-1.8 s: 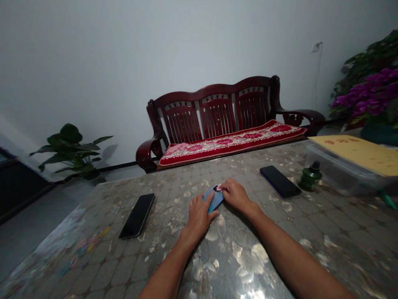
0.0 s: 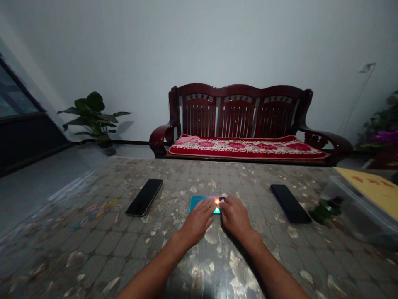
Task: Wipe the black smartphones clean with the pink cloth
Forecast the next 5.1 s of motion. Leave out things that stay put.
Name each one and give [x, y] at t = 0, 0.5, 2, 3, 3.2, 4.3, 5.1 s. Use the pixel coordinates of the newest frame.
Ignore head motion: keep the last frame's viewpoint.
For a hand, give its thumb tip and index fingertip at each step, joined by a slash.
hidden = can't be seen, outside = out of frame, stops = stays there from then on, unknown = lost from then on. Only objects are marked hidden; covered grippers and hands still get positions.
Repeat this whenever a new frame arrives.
small pink cloth: [222, 200] [222, 204] [220, 198] [221, 196] [209, 194] [200, 196] [192, 198]
left hand: [209, 218]/[218, 205] [218, 223]/[217, 206] [223, 233]/[221, 209] unknown
right hand: [224, 208]/[220, 209] [226, 209]/[220, 207] [224, 200]/[219, 202] [225, 199]/[220, 199] [215, 196]/[209, 196] [206, 195]/[200, 198] [198, 197]/[192, 200]

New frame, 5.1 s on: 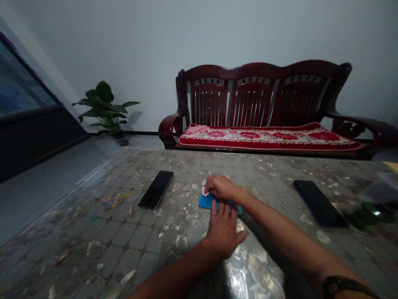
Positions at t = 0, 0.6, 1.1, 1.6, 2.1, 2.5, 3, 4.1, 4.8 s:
small pink cloth: [205, 192] [201, 196] [198, 200] [213, 187] [237, 190] [240, 193] [237, 192] [220, 196] [226, 197]
left hand: [249, 231]/[235, 202] [249, 231]/[235, 204] [249, 231]/[236, 205] [250, 231]/[236, 202] [246, 228]/[236, 200] [228, 217]/[227, 194] [215, 208]/[219, 194] [216, 226]/[217, 204] [216, 226]/[217, 208]
right hand: [211, 191]/[205, 194] [207, 194]/[202, 198] [201, 197]/[199, 200] [218, 188]/[212, 189] [242, 193]/[237, 194] [241, 196]/[238, 197] [242, 196]/[237, 196] [225, 199]/[221, 200] [231, 201]/[226, 201]

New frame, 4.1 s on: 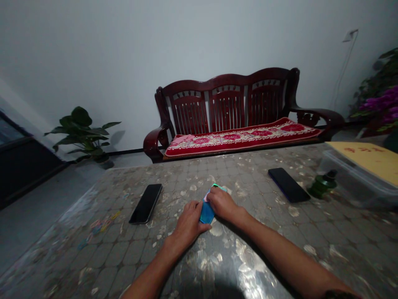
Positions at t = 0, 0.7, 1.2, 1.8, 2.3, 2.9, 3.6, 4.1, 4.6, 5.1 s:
black smartphone with iridescent blue back: [210, 207] [210, 204] [208, 200] [204, 197] [203, 195] [201, 194] [205, 194] [210, 193] [211, 193] [217, 201]
small pink cloth: [207, 197] [212, 197] [211, 188] [211, 177] [211, 175] [213, 173] [219, 181] [220, 184] stops
left hand: [207, 225]/[206, 205] [207, 225]/[206, 208] [201, 216]/[203, 207] [195, 211]/[198, 206] [194, 209]/[197, 208] [190, 204]/[193, 206] [202, 213]/[200, 196] [205, 212]/[205, 197] [209, 209]/[208, 187] [215, 223]/[215, 199]
right hand: [211, 199]/[209, 200] [217, 199]/[213, 200] [214, 192]/[209, 193] [213, 182]/[208, 183] [211, 180]/[207, 181] [213, 175]/[209, 175] [218, 181]/[216, 181] [218, 182]/[217, 182] [214, 183]/[215, 185] [218, 187]/[216, 188]

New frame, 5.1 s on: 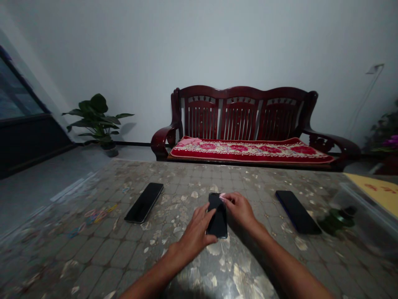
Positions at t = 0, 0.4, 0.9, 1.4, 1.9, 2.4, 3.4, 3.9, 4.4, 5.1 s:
small pink cloth: [223, 197] [219, 194] [213, 192] [212, 191] [212, 192] [218, 201] [211, 193] [212, 192] [214, 192] [210, 199]
left hand: [212, 238]/[216, 211] [215, 242]/[218, 220] stops
right hand: [221, 199]/[219, 199] [221, 195]/[219, 196] [216, 194]/[214, 196] [214, 194]/[212, 196] [215, 195]/[212, 196] [220, 202]/[216, 205] [214, 195]/[210, 197] [216, 195]/[211, 197] [217, 194]/[213, 196] [213, 201]/[209, 203]

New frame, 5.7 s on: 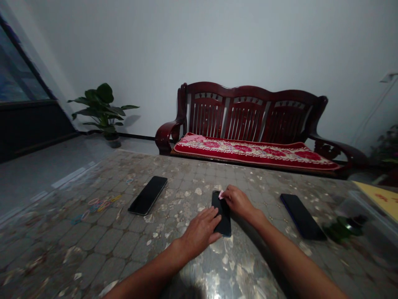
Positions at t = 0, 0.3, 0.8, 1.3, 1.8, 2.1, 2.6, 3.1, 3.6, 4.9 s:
right hand: [227, 199]/[220, 200] [227, 203]/[220, 204] [227, 203]/[220, 203] [221, 196]/[215, 196] [219, 193]/[214, 194] [218, 196]/[212, 197] [222, 195]/[216, 196] [221, 194]/[215, 195] [221, 195]/[215, 195] [226, 198]/[220, 200]

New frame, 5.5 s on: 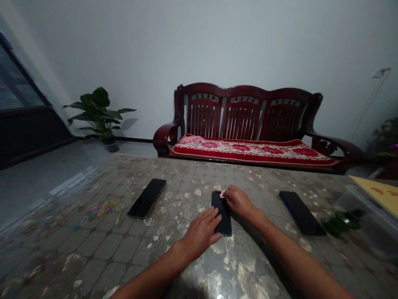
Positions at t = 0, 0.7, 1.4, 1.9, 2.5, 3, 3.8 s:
small pink cloth: [223, 194] [222, 195] [220, 190] [223, 192] [216, 188] [223, 195] [224, 206]
right hand: [228, 198]/[221, 198] [227, 199]/[221, 200] [223, 192]/[219, 193] [226, 193]/[222, 194] [220, 190]/[216, 191] [227, 198]/[221, 197] [226, 208]/[221, 209]

